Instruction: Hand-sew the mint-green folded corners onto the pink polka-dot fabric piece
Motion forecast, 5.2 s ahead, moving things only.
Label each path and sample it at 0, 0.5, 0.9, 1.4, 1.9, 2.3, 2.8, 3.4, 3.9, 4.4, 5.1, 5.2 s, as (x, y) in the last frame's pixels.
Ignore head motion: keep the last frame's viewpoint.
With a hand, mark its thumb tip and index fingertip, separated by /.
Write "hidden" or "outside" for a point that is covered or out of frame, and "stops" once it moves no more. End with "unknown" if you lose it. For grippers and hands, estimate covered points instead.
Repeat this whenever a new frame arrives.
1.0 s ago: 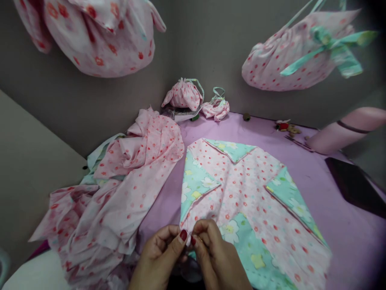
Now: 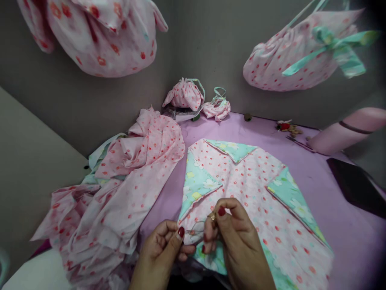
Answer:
sewing needle with thread: (215, 211) (283, 191) (227, 202) (192, 230) (189, 231) (188, 231) (187, 232) (188, 230) (187, 233) (187, 225) (285, 195) (277, 192)
left hand: (188, 229)/(187, 234) (188, 229)/(183, 231) (185, 223)/(185, 227) (183, 224)/(186, 227) (183, 224)/(183, 224) (183, 224)/(184, 226) (184, 227)/(185, 229) (190, 227)/(188, 228) (188, 228)/(188, 230) (190, 229)/(193, 233) (187, 224)/(182, 230) (187, 225)/(183, 230)
right hand: (218, 208)/(213, 214) (287, 189)/(292, 195) (232, 204)/(226, 205) (199, 232)/(193, 242) (196, 237)/(187, 241) (196, 237)/(187, 245) (193, 236)/(186, 241) (195, 232)/(189, 233) (194, 233)/(191, 233) (192, 228)/(186, 230) (282, 191)/(284, 198) (279, 191)/(281, 197)

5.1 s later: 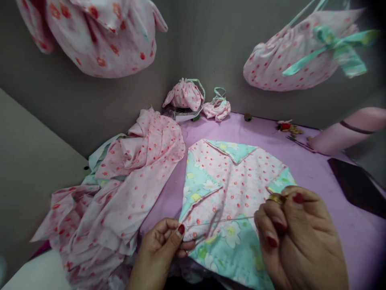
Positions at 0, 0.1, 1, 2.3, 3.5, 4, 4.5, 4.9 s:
sewing needle with thread: (286, 196) (278, 194) (196, 220) (187, 230) (187, 230) (192, 220) (208, 214) (256, 187)
left hand: (187, 225)/(183, 231) (187, 226)/(183, 231) (185, 219)/(182, 220) (187, 219)/(187, 222) (191, 223)/(191, 227) (192, 222)/(195, 224) (190, 221)/(191, 227) (188, 216)/(184, 224)
right hand: (283, 192)/(285, 199) (281, 192)/(282, 198) (200, 223)/(196, 231) (191, 232)/(189, 242) (190, 230)/(188, 234) (200, 225)/(192, 223) (213, 213)/(207, 217) (256, 186)/(256, 190)

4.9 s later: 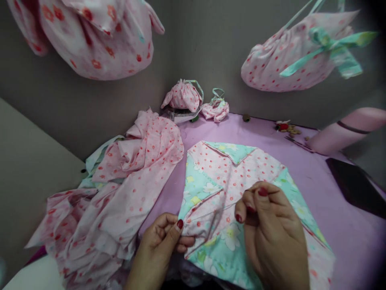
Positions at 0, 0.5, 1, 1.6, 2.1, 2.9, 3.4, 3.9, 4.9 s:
sewing needle with thread: (255, 189) (243, 192) (195, 224) (190, 230) (189, 229) (191, 229) (195, 224) (230, 201) (196, 224)
left hand: (186, 219)/(183, 227) (186, 217)/(184, 221) (188, 220)/(185, 221) (188, 221)/(187, 223) (188, 221)/(186, 224) (195, 222)/(192, 226) (192, 222)/(192, 228) (191, 223)/(189, 228) (194, 219)/(194, 223)
right hand: (255, 188)/(255, 193) (243, 195)/(241, 194) (199, 224)/(195, 230) (195, 233)/(188, 242) (192, 233)/(187, 239) (193, 228)/(189, 234) (201, 230)/(194, 227) (231, 201)/(228, 203) (201, 227)/(194, 228)

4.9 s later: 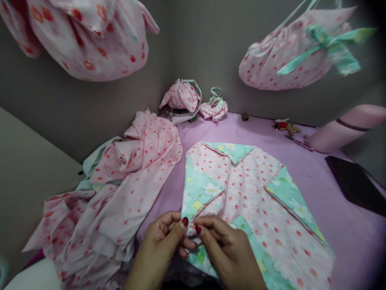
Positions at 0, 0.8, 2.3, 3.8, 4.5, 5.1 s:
sewing needle with thread: (194, 225) (191, 228) (196, 225) (194, 227) (217, 206) (268, 185)
left hand: (192, 220)/(192, 224) (191, 219)/(191, 222) (196, 217)/(196, 225) (193, 218)/(194, 231) stops
right hand: (199, 228)/(193, 229) (195, 232)/(189, 236) (197, 226)/(192, 234) (199, 227)/(195, 227) (219, 205)/(214, 209) (268, 184)/(272, 186)

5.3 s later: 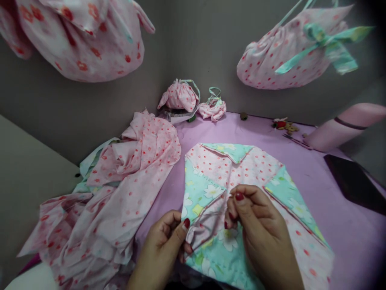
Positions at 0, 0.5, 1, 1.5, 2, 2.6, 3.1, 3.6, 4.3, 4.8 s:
pink polka-dot fabric piece with mint-green corners: (242, 208) (241, 208) (244, 213) (244, 214) (244, 214) (235, 208) (232, 207) (233, 207) (239, 208) (240, 213)
sewing needle with thread: (232, 194) (223, 218) stops
left hand: (191, 220)/(191, 228) (186, 211)/(184, 216) (183, 200)/(181, 207) (183, 202)/(182, 208) (185, 223)/(185, 202) outside/(224, 282) outside outside (222, 279)/(234, 271) (202, 289)/(213, 268)
right hand: (236, 194)/(231, 195) (223, 208)/(228, 187) (220, 278)/(207, 278) (203, 276)/(191, 268) (201, 281)/(191, 278) outside outside outside outside outside

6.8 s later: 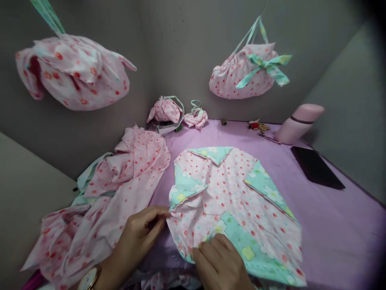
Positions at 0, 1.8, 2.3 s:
pink polka-dot fabric piece with mint-green corners: (227, 206) (222, 201) (227, 189)
left hand: (164, 216)/(171, 215) (185, 156)/(183, 152) (199, 142)/(197, 142)
right hand: (199, 251)/(192, 255) (305, 204)/(301, 200) (286, 179)/(289, 187)

